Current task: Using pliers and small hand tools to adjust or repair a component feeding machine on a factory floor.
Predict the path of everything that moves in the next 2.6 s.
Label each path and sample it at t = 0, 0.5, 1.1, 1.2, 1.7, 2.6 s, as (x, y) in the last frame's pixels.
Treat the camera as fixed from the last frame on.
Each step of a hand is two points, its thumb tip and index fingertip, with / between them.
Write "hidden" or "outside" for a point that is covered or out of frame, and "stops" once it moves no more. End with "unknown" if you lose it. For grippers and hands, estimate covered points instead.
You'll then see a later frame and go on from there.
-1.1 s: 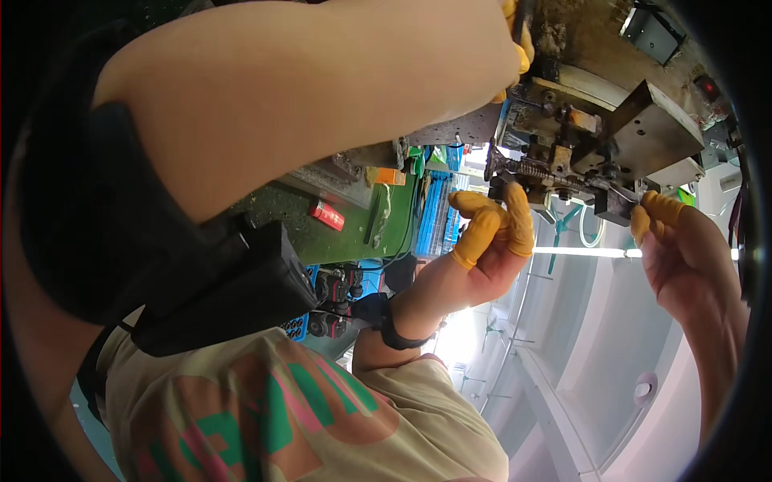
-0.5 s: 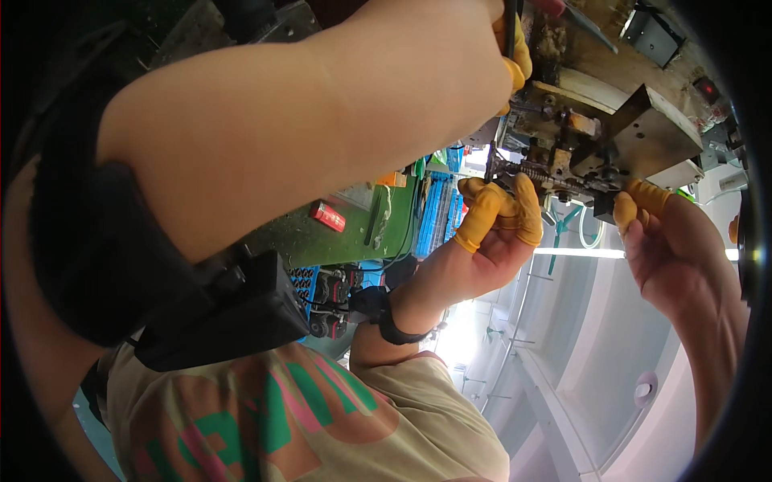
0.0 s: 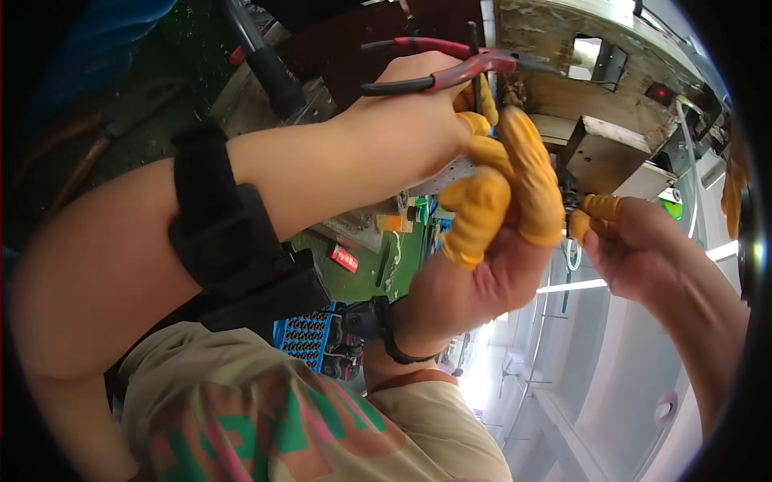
red-handled pliers: (476, 64) (509, 23) (391, 284) (402, 272) (397, 249) (360, 255)
black metal lever rod: (476, 82) (484, 77) (494, 72) (493, 77) (488, 93) (508, 104)
left hand: (478, 126)/(481, 114) (488, 130)/(492, 121) (484, 123)/(483, 119) (490, 123)/(491, 120) (496, 123)/(498, 129) (493, 137)/(499, 138)
right hand: (474, 178)/(523, 139) (483, 70)/(532, 47) (418, 307)/(412, 301) (420, 295)/(416, 285) (391, 275)/(395, 256) (419, 264)/(404, 271)

